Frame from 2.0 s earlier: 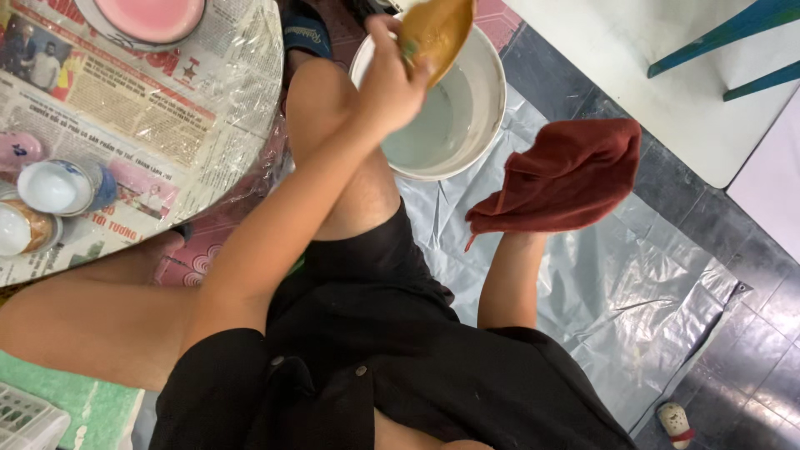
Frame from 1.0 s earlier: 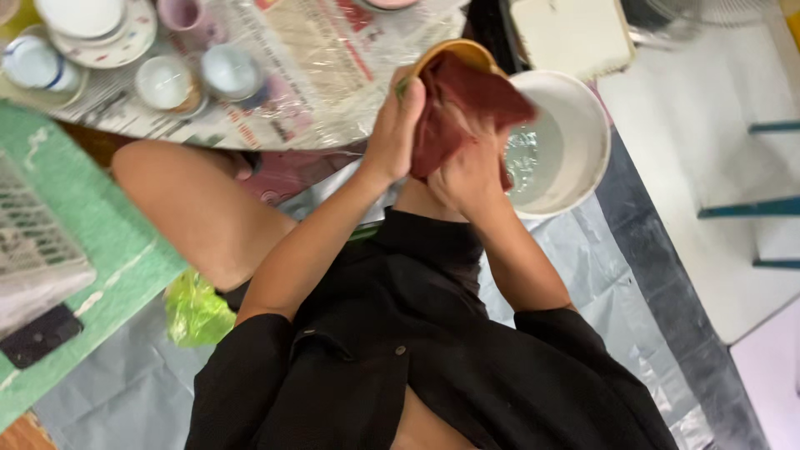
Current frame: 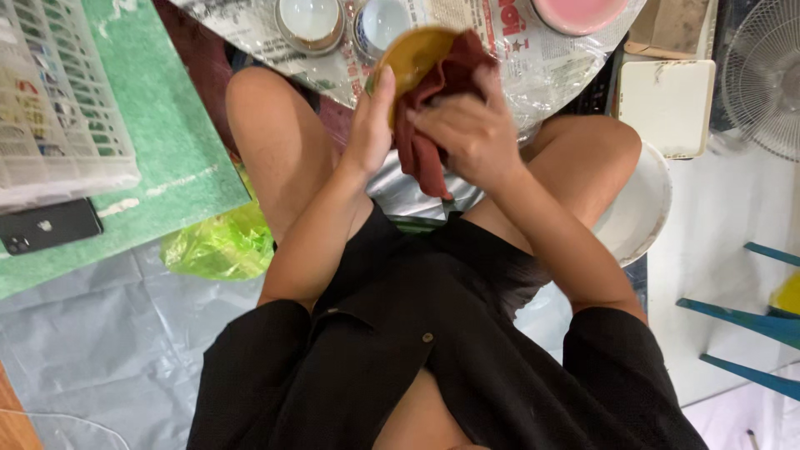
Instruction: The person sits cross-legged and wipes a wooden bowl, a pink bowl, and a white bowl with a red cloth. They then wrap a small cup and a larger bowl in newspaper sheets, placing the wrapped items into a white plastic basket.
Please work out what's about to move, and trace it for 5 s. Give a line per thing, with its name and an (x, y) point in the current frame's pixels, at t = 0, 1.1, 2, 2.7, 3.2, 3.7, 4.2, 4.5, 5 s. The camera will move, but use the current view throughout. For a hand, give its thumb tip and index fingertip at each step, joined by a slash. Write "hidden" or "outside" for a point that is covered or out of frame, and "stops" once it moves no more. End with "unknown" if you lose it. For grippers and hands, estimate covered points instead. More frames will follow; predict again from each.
yellow-brown wooden bowl: (410, 67) (418, 109) (413, 139) (426, 103) (466, 118) (441, 121) (464, 121) (386, 70) (432, 113)
dark red cloth: (440, 106) (457, 110) (457, 158) (443, 163) (485, 110) (424, 66) (432, 188) (526, 108) (615, 90)
left hand: (384, 71)/(419, 58) (373, 82)/(408, 61) (408, 112)/(409, 97) (405, 84)/(405, 72) (438, 127)/(428, 109) (419, 109)/(434, 118) (436, 116)/(436, 143) (364, 77)/(386, 92) (405, 122)/(407, 157)
right hand: (428, 126)/(412, 114) (447, 134)/(457, 111) (384, 183)/(386, 161) (393, 163)/(405, 150) (466, 117)/(479, 101) (400, 153)/(401, 141) (407, 151)/(408, 141) (534, 103)/(539, 92) (656, 64)/(664, 39)

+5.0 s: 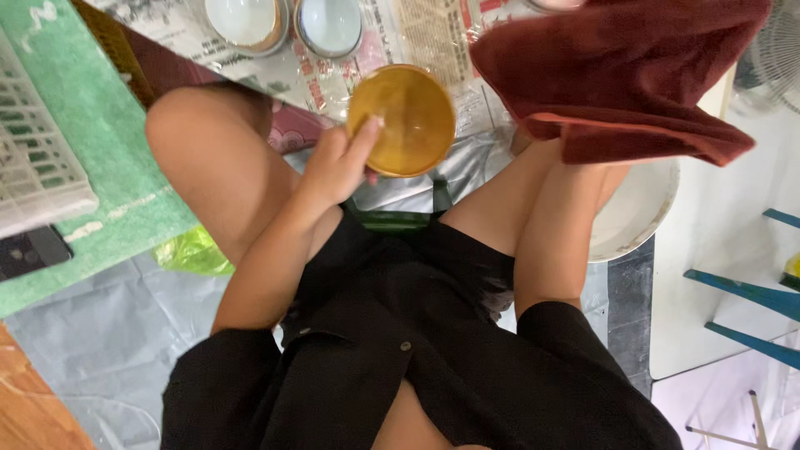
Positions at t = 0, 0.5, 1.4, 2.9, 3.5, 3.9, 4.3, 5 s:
yellow-brown wooden bowl: (401, 120) (412, 58) (454, 97) stops
dark red cloth: (619, 81) (626, 95) (651, 104) (690, 82) (638, 71) (574, 50) (478, 59) (377, 75)
shallow pink bowl: (556, 3) outside outside hidden outside (619, 48) (411, 93) (304, 108)
left hand: (376, 122)/(382, 158) (394, 74)/(394, 114) (596, 10)/outside unknown
right hand: (669, 53)/(681, 19) (667, 98)/(676, 60) (666, 98)/(648, 61) (771, 114)/(740, 51) (555, 78)/(634, 35) (510, 62)/(532, 32) (415, 154)/(453, 82) (365, 180)/(352, 87)

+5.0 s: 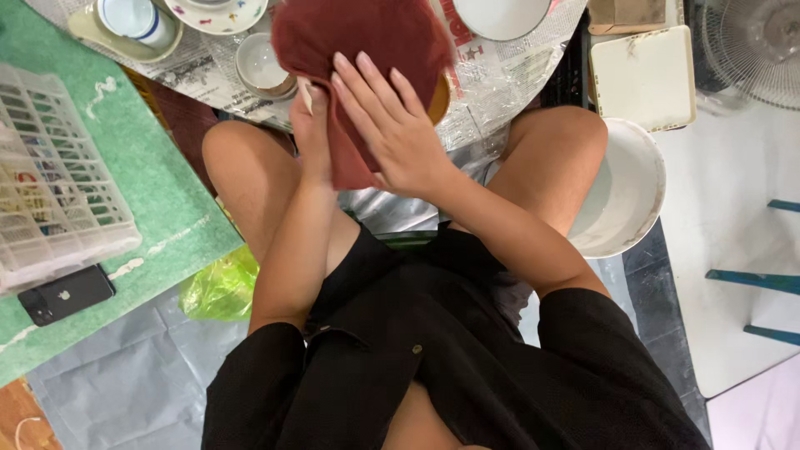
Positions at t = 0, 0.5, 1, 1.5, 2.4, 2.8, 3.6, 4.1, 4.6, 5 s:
dark red cloth: (360, 63) (453, 100) (359, 137) (368, 105) (358, 144) (413, 143) (465, 109) (410, 110) (449, 109) (490, 100)
shallow pink bowl: (306, 90) (396, 76) (350, 72) (346, 95) (344, 114) (379, 101) (388, 92) (393, 91) (397, 89) (438, 91)
left hand: (316, 92)/(329, 77) (332, 93)/(360, 61) (368, 102)/(379, 63) (366, 100)/(372, 48) (368, 104)/(384, 62) (328, 80)/(385, 58) (364, 102)/(355, 64) (385, 130)/(390, 92) (374, 95)/(367, 67) (411, 105)/(401, 127)
right hand: (361, 156)/(342, 72) (494, 119)/(471, 91) (385, 174)/(364, 129) (364, 121)/(372, 75) (349, 196)/(344, 106) (397, 158)/(389, 146) (430, 99)/(438, 64) (408, 134)/(375, 87) (444, 101)/(467, 66) (499, 99)/(499, 82)

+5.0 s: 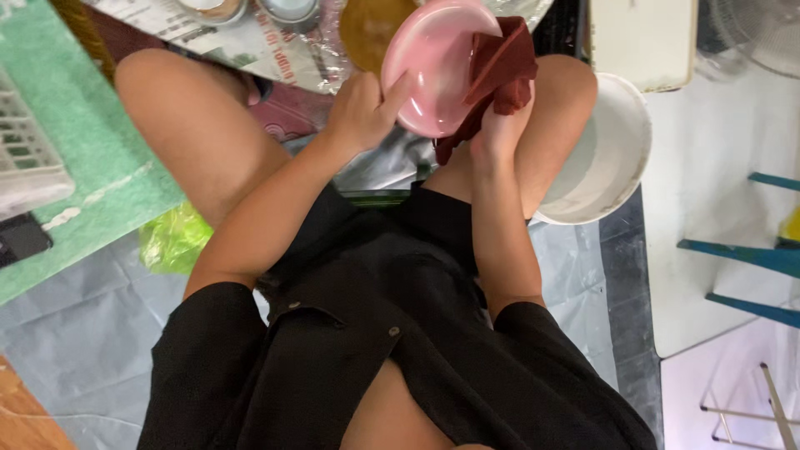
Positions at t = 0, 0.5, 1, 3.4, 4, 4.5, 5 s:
dark red cloth: (498, 77) (503, 82) (500, 88) (558, 213) (544, 249) (570, 149) (573, 164)
shallow pink bowl: (440, 66) (375, 44) (372, 39) outside stops
large white ribbed bowl: hidden hidden hidden hidden (599, 153) (583, 146) (559, 129)
left hand: (408, 83)/(396, 105) (349, 51)/(352, 102) (343, 42)/(347, 94) unknown
right hand: (508, 78)/(510, 56) (542, 82)/(527, 56) (549, 88)/(530, 56) (621, 230)/(615, 187) (597, 277)/(588, 242) (532, 161)/(540, 140) (548, 189)/(569, 180)

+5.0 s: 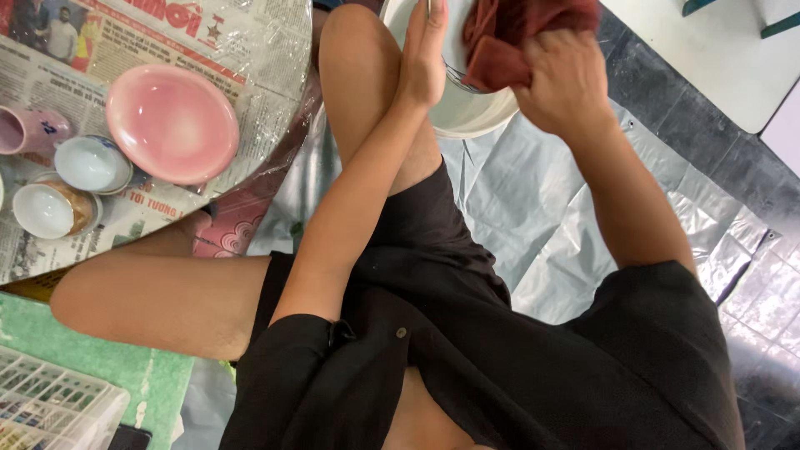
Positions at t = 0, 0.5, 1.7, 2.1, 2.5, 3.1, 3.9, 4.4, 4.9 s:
dark red cloth: (515, 37) (493, 70) outside (532, 14) (453, 60) (516, 35) outside (495, 22) outside
large white ribbed bowl: (469, 31) (487, 26) outside (455, 14) (394, 8) (447, 47) (453, 67) (416, 52) (182, 295)
left hand: (439, 3)/outside (429, 5)/(459, 9) outside outside outside (457, 13)/outside outside (413, 28)/(425, 14) (186, 202)/(198, 178)
right hand: (511, 79)/(524, 54) (479, 118)/(480, 107) (477, 64)/(465, 34) (504, 65)/(472, 60) outside (507, 69)/(474, 62) (535, 14)/outside outside outside

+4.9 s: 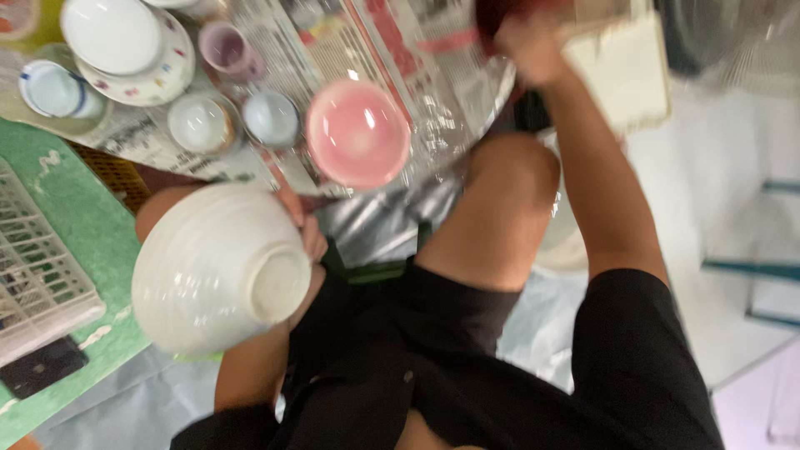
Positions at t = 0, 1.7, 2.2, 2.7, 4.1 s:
dark red cloth: (506, 19) (429, 47) (418, 63) (401, 66) (339, 10)
large white ribbed bowl: (222, 267) (227, 252) (218, 233) (231, 225) (296, 190)
left hand: (285, 198)/(305, 186) (288, 187)/(306, 179) (293, 190)/(311, 183) (305, 188)/(323, 183) (294, 186)/(309, 180)
right hand: (489, 38)/outside (457, 63)/(444, 43) (441, 85)/(425, 67) (446, 90)/(424, 67) (329, 46)/(307, 31)

